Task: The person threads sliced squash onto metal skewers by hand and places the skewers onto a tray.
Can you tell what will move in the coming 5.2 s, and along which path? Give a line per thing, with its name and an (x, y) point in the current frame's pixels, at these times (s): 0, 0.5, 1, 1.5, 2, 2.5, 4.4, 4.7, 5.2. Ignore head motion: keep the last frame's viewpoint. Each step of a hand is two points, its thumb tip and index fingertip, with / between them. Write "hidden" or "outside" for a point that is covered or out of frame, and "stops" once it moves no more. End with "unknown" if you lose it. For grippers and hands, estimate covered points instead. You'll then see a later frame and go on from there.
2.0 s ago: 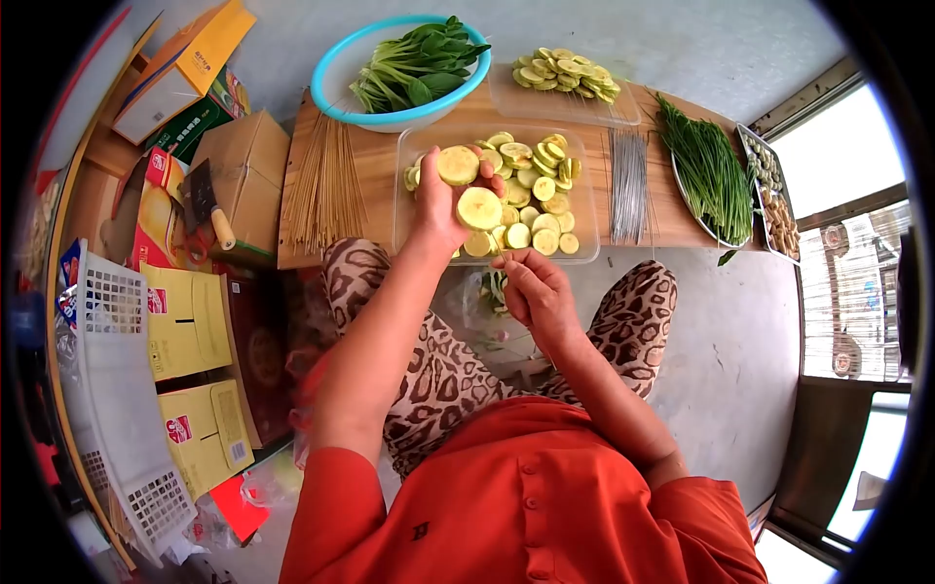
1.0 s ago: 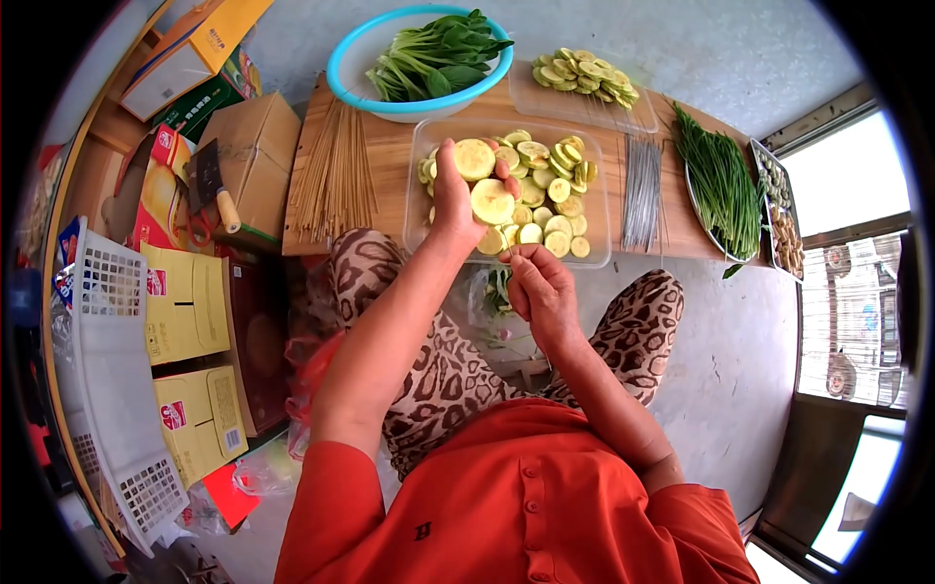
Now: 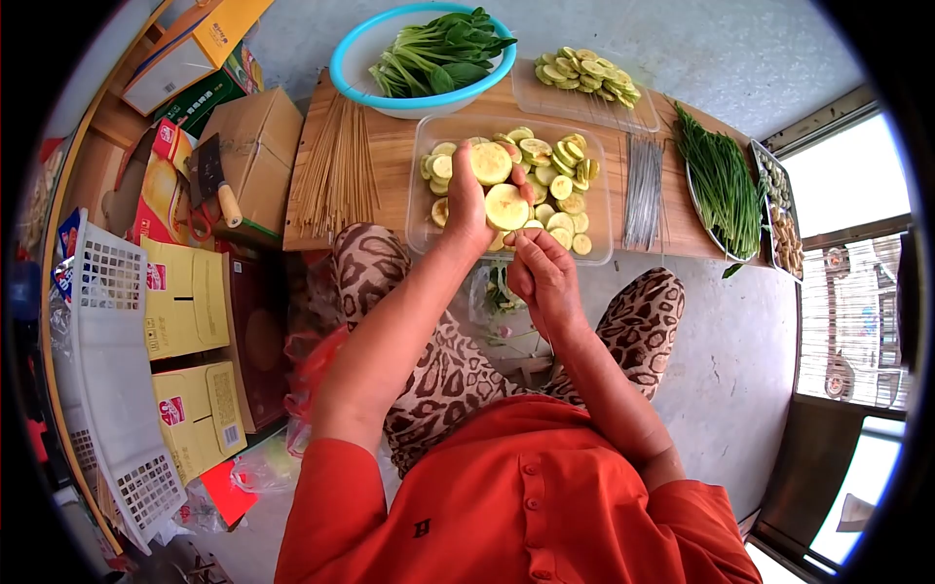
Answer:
pale squash slice: (505, 206) (502, 195) (495, 190) (486, 183) (480, 166) (550, 91) hidden hidden hidden
yellowish squash slice: (489, 162) (488, 154) (478, 150) (464, 143) (455, 136) (538, 72) hidden hidden hidden
thin metal skewer: (519, 235) (513, 224) (508, 223) (505, 223) (509, 218) (569, 131) hidden hidden hidden
thin metal skewer: hidden hidden hidden hidden hidden hidden (636, 213) (590, 277) (543, 263)
left hand: (468, 141)/(516, 154) (458, 138)/(512, 143) (449, 138)/(503, 139) (436, 134)/(486, 130) (422, 127)/(472, 123) (452, 122)/(485, 126) (496, 144)/(511, 148) (527, 157)/(531, 166) (546, 188)/(550, 200)
right hand: (523, 239)/(510, 245) (519, 228)/(503, 230) (516, 236)/(496, 224) (519, 248)/(500, 240) (541, 267)/(523, 271) (587, 158)/(573, 160) (635, 217)/(636, 226) (587, 301)/(585, 307) (536, 288)/(530, 298)

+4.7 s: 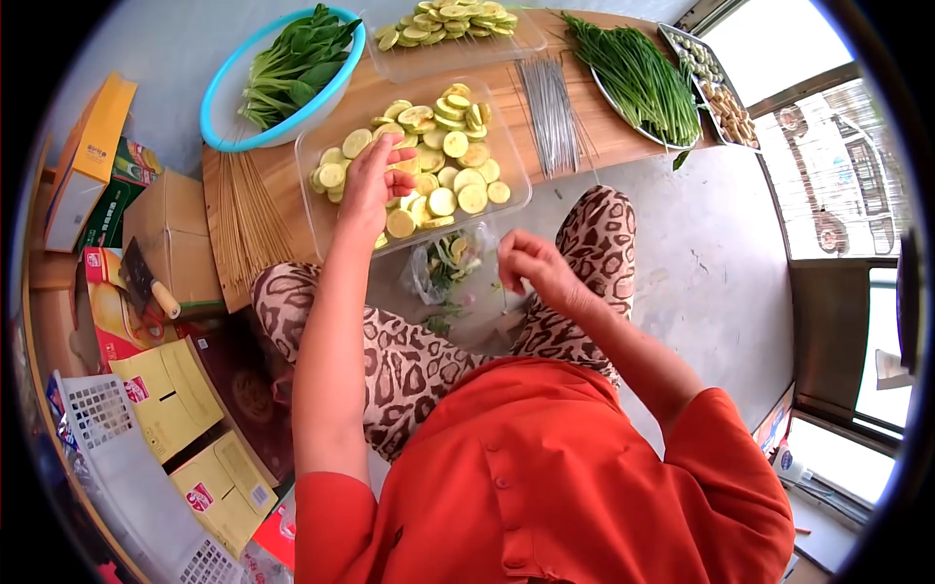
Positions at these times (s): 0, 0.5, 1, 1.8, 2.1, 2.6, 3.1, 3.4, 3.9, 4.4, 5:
thin metal skewer: (501, 231) (444, 237) (354, 161) (332, 161) (334, 158) hidden hidden hidden hidden hidden hidden
blemished squash slice: hidden hidden hidden hidden hidden hidden hidden (363, 168) (281, 188) (328, 179) (358, 177)
left hand: (387, 137)/(402, 141) (419, 160)/(432, 168) (336, 141)/(354, 137) (316, 142)/(330, 135) (317, 142)/(331, 136) unknown
right hand: (507, 256)/(507, 264) (443, 267)/(442, 278) (487, 241)/(475, 224) (479, 191)/(466, 181) (476, 187)/(462, 178) (463, 174)/(452, 167) (477, 196)/(459, 183) (483, 237)/(459, 219) (491, 168)/(481, 155) (388, 206)/(388, 190) (374, 189)/(376, 196)

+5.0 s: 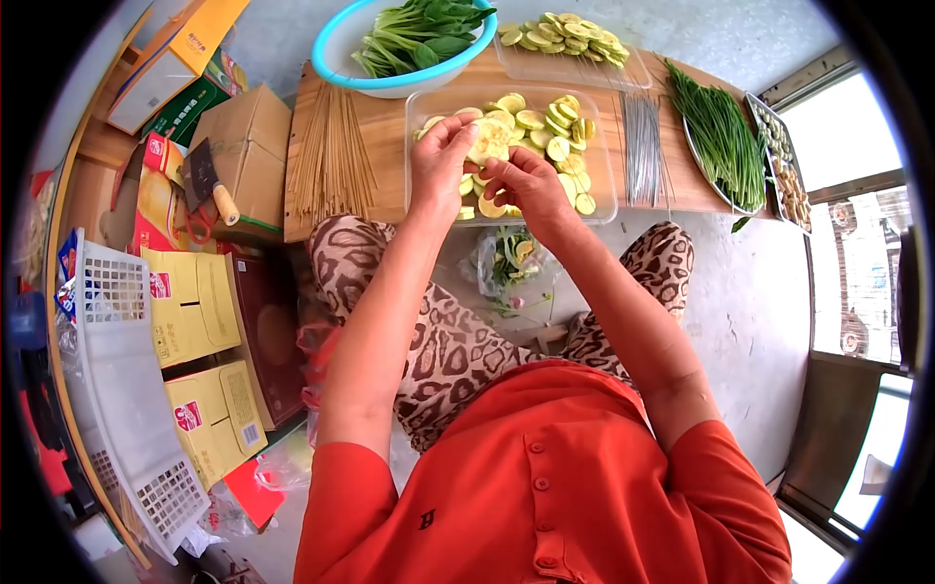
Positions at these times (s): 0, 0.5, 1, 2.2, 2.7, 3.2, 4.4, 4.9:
thin metal skewer: hidden hidden hidden hidden hidden hidden (585, 236) (581, 267)
blemished squash slice: (488, 140) (490, 143) (492, 158) (539, 206) (523, 267) (526, 250) stops
left hand: (473, 125)/(476, 122) (466, 128)/(482, 124) (495, 142)/(496, 139) (542, 198)/(543, 189) (536, 163)/(532, 161) (503, 132)/(510, 128) (422, 119)/(424, 114) (434, 162)/(432, 161)
right hand: (495, 158)/(493, 165) (502, 162)/(499, 168) (506, 175)/(506, 180) (556, 202)/(534, 202) (528, 266)/(520, 269) (578, 234)/(568, 233) (592, 249)/(581, 251) (588, 277)/(580, 281)

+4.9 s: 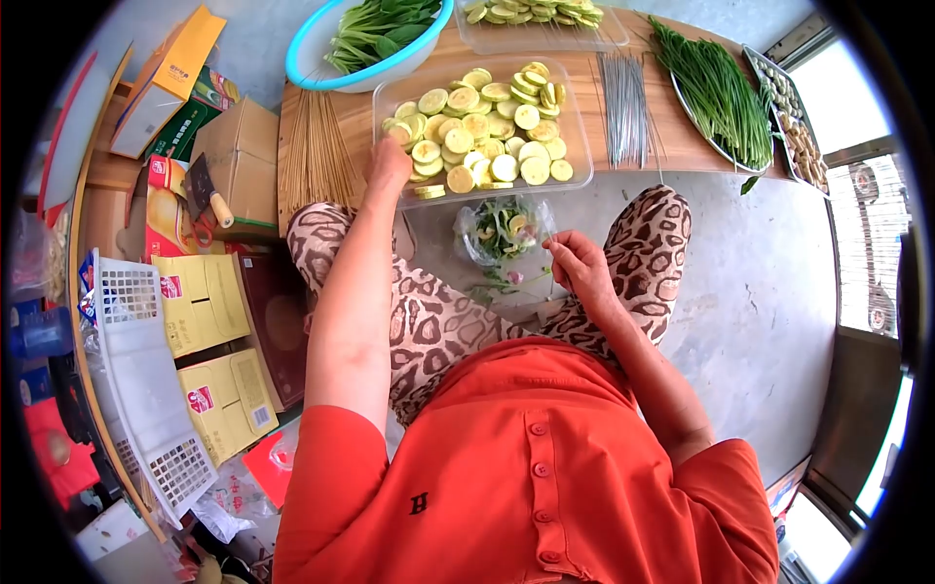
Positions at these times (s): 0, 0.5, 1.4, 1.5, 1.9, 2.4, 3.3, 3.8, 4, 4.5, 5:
thin metal skewer: (546, 234) (539, 232) (530, 233) (529, 232) (492, 211) (441, 205) (434, 204) (430, 202) (429, 199) (431, 193) (441, 182)
orange-centred squash slice: (430, 165) (430, 165) (433, 163) (435, 159) (359, 103) (327, 104) (322, 111) (320, 113) (318, 113) (333, 110) (359, 111)
left hand: (399, 147)/(400, 146) (426, 153)/(425, 156) (444, 178)/(433, 151) (445, 174)/(431, 150) (347, 100)/(388, 89) (340, 103)/(374, 84) (342, 107)/(373, 90) (344, 106)/(378, 90) (345, 105)/(380, 88) (360, 101)/(398, 88) (387, 103)/(422, 94)
right hand: (553, 244)/(547, 249) (547, 244)/(538, 248) (536, 246)/(532, 252) (536, 245)/(531, 250) (518, 246)/(504, 244) (479, 253)/(465, 248) (470, 250)/(454, 245) (465, 250)/(450, 247) (461, 246)/(446, 243) (454, 221)/(438, 224) (448, 187)/(435, 189)

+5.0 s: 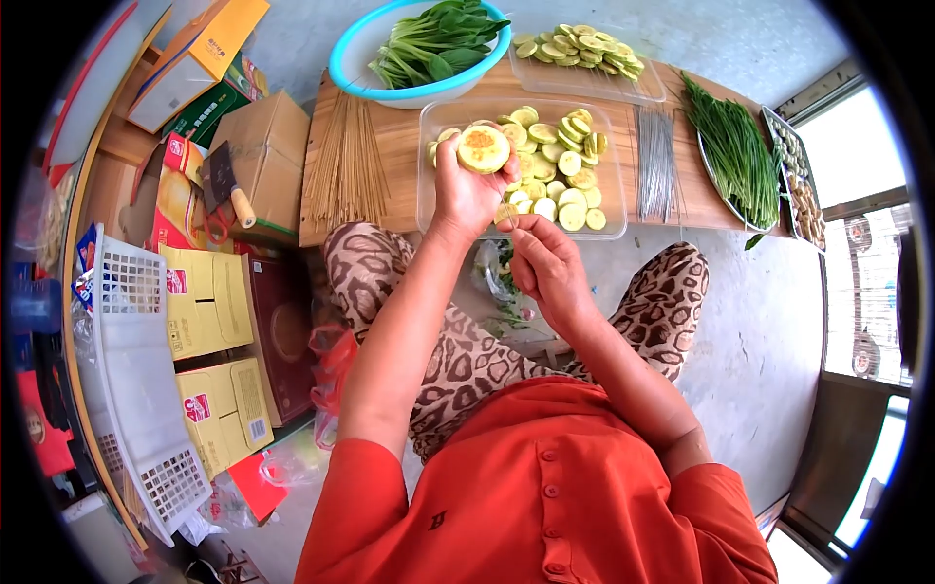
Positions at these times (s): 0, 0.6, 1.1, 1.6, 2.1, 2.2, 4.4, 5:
thin metal skewer: (513, 226) hidden hidden (594, 260) (588, 270) (588, 270) hidden (574, 251)
orange-centred squash slice: (482, 147) hidden hidden (585, 212) (580, 220) (580, 218) hidden (551, 193)
left hand: (461, 133)/(499, 131) (479, 152)/(476, 154) (521, 211)/(498, 204) (517, 191)/(511, 160) (507, 169)/(502, 142) (516, 172)/(515, 147) (491, 119)/(526, 119) (486, 118)/(520, 115)

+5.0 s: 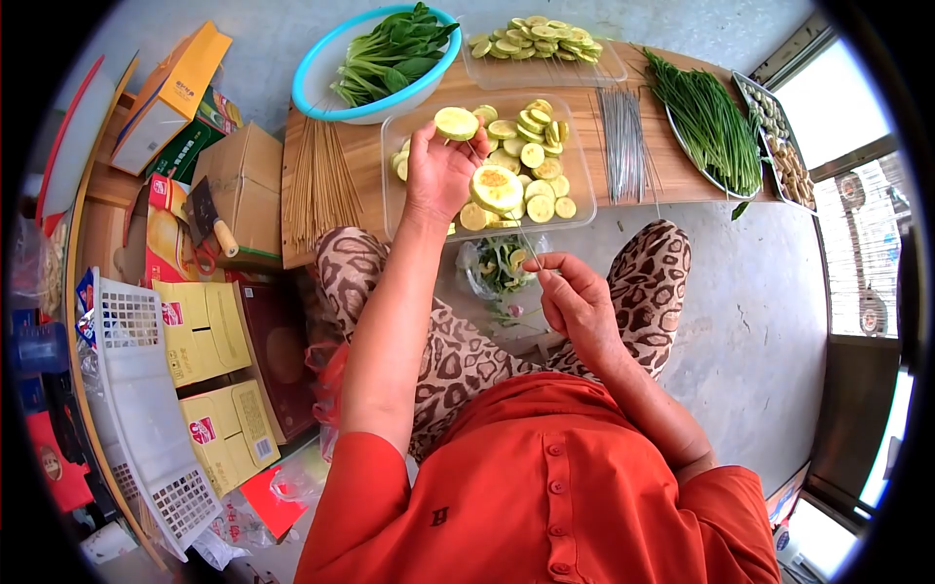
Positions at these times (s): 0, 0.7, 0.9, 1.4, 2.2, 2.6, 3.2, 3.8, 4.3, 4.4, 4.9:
thin metal skewer: (527, 241) (525, 236) (521, 229) (504, 229) (493, 225) (493, 224) (504, 218) (487, 214) (480, 226) (478, 225) (501, 142)
orange-centred squash slice: (497, 187) (490, 179) (487, 172) (473, 171) (468, 174) (469, 173) (490, 187) (472, 180) (442, 170) (438, 169) (462, 98)
pale green squash slice: (456, 123) (453, 120) (458, 121) (452, 131) (447, 135) (446, 135) (470, 143) (451, 140) (418, 134) (415, 133) (437, 75)
left hand: (431, 124)/(466, 115) (429, 123)/(465, 114) (433, 124)/(471, 114) (427, 126)/(469, 114) (426, 132)/(458, 117) (427, 133)/(459, 118) (444, 137)/(484, 129) (424, 132)/(463, 121) (390, 135)/(427, 115) (380, 137)/(422, 114) (386, 128)/(411, 121)
right hand: (546, 274)/(529, 272) (543, 266)/(527, 265) (538, 258)/(523, 260) (518, 254)/(506, 255) (508, 246)/(495, 251) (507, 243)/(494, 248) (508, 226)/(494, 227) (497, 226)/(480, 220) (500, 256)/(488, 253) (509, 263)/(495, 261) (536, 171)/(520, 174)

